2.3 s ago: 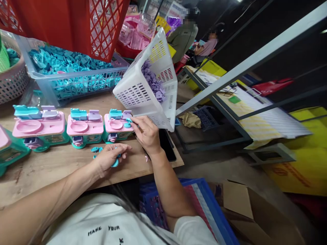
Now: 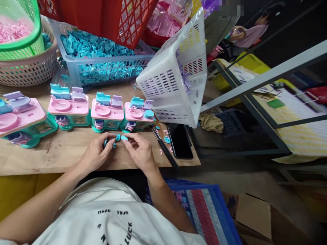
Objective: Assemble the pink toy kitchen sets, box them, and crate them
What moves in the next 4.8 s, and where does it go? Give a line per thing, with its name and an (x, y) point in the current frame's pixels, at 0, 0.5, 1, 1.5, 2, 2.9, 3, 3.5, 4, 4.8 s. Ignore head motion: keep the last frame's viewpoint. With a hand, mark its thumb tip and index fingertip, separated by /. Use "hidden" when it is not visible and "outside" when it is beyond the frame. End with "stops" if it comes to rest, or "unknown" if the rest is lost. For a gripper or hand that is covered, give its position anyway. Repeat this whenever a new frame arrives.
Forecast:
handful of small blue plastic parts: (112, 141) (106, 133) (104, 140) (93, 129) hidden hidden hidden (102, 149) (114, 141) hidden
left hand: (117, 141)/(119, 140) (118, 128)/(118, 130) (108, 124)/(117, 130) (99, 122)/(102, 123) (103, 112)/(96, 103) (101, 115)/(98, 101) (99, 115)/(95, 103) (104, 125)/(113, 139) (121, 131)/(114, 141) (119, 121)/(111, 133)
right hand: (123, 140)/(121, 137) (119, 116)/(116, 119) (116, 111)/(115, 117) (118, 110)/(119, 116) (110, 118)/(116, 116) (118, 118)/(114, 112) (121, 122)/(115, 115) (117, 143)/(113, 141) (116, 138)/(114, 135) (122, 124)/(115, 117)

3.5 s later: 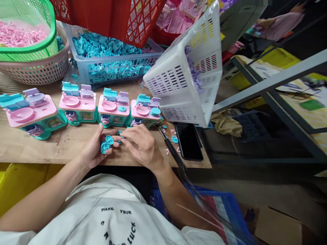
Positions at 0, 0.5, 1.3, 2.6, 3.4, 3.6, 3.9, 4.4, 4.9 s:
handful of small blue plastic parts: (107, 144) (118, 135) hidden hidden hidden hidden hidden hidden hidden
round blue plastic disc: hidden hidden (122, 118) (122, 105) (122, 108) stops
left hand: (109, 120)/(118, 134) (125, 125)/(118, 136) (124, 116)/(116, 128) (117, 103)/(116, 107) (113, 112)/(115, 112) (107, 124)/(114, 120) (116, 138)/(116, 135) (92, 128)/(92, 132) (96, 135)/(95, 132)
right hand: (121, 138)/(117, 136) (120, 132)/(118, 129) (127, 120)/(119, 112) (127, 104)/(124, 107) (128, 113)/(121, 107) (124, 135)/(120, 134) (117, 137)/(116, 133) (100, 130)/(98, 132) (111, 138)/(109, 139)

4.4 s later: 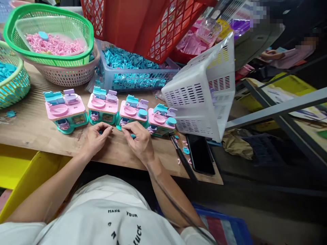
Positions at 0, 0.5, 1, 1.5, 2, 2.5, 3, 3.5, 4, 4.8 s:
round blue plastic disc: hidden hidden hidden hidden hidden hidden hidden hidden (106, 126) (108, 106)
left hand: (115, 127)/(113, 131) (115, 135)/(114, 132) (118, 139)/(118, 139) (113, 122)/(112, 123) (105, 122)/(108, 120) (99, 119)/(105, 120) (105, 124)/(107, 123) (111, 123)/(107, 127) (108, 122)/(106, 129) (107, 124)/(111, 123)
right hand: (123, 130)/(121, 132) (129, 139)/(127, 140) (121, 140)/(119, 138) (115, 118)/(113, 119) (109, 104)/(112, 107) (107, 105)/(109, 110) (104, 136)/(102, 135) (110, 132)/(102, 130) (109, 130)/(106, 129) (110, 109)/(111, 110)

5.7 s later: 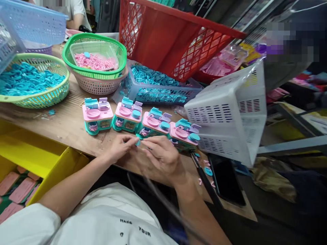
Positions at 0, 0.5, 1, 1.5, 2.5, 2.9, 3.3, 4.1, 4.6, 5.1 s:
pink and teal toy kitchen set: (98, 115) (98, 115) (98, 115) (98, 115) (98, 115) (98, 115) (98, 114) (100, 114) (101, 115) (93, 111)
round blue plastic disc: hidden hidden hidden hidden (116, 139) (111, 124) (106, 110) (106, 111) (106, 113) (104, 110)
left hand: (144, 140)/(138, 148) (116, 130)/(113, 139) (111, 129)/(113, 136) (111, 130)/(113, 137) (118, 132)/(116, 135) (111, 128)/(112, 130) (108, 115)/(86, 93) (106, 116)/(87, 94) (105, 117)/(88, 95) (103, 114)/(85, 87)
right hand: (146, 147)/(139, 143) (114, 136)/(111, 136) (101, 108)/(107, 114) (103, 111)/(107, 116) (117, 135)/(114, 134) (113, 130)/(110, 128) (106, 108)/(105, 110) (105, 111)/(104, 112) (106, 114)/(104, 112) (103, 111)/(103, 115)

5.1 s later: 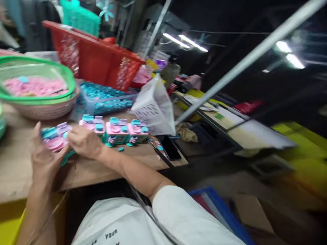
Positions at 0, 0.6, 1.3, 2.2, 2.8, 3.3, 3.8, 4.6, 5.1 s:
pink and teal toy kitchen set: (58, 142) (61, 141) (73, 135) stops
round blue plastic disc: (71, 137) (70, 133) (76, 129) stops
large red plastic basket: (95, 60) (95, 60) (101, 61) (99, 58) (100, 56) (102, 54) (102, 52) (103, 49) (103, 49)
right hand: (71, 139)/(73, 142) (72, 129)/(74, 128) (115, 66)/(115, 69) (113, 81)/(110, 70) (109, 74)/(109, 61) (113, 58)/(114, 53) (114, 78)/(108, 71) (116, 79)/(114, 77) (116, 75)/(116, 69)

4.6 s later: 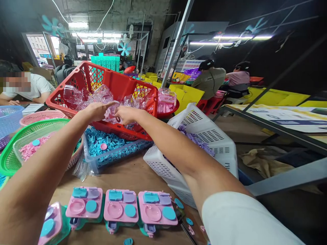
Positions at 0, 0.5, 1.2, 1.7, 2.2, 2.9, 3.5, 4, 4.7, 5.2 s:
pink and teal toy kitchen set: (157, 211) (157, 211) (157, 211) (157, 211) (157, 211) (157, 211) (157, 211) (157, 211) (157, 211) (169, 234)
round blue plastic disc: (169, 213) (169, 213) (169, 213) (169, 213) (169, 213) (169, 213) (169, 213) (169, 213) (169, 213) (180, 224)
clear plastic cover: hidden hidden (124, 106) (154, 150) (220, 244) outside stops
clear plastic cover: (111, 111) (107, 107) (108, 103) (128, 139) (179, 233) outside outside outside outside outside
clear plastic cover: hidden hidden (104, 109) (118, 142) outside outside outside outside stops
left hand: (103, 116)/(112, 103) (103, 117)/(107, 112) (102, 115)/(104, 111) unknown
right hand: (121, 124)/(118, 123) (119, 122)/(119, 116) (128, 113)/(124, 103) unknown

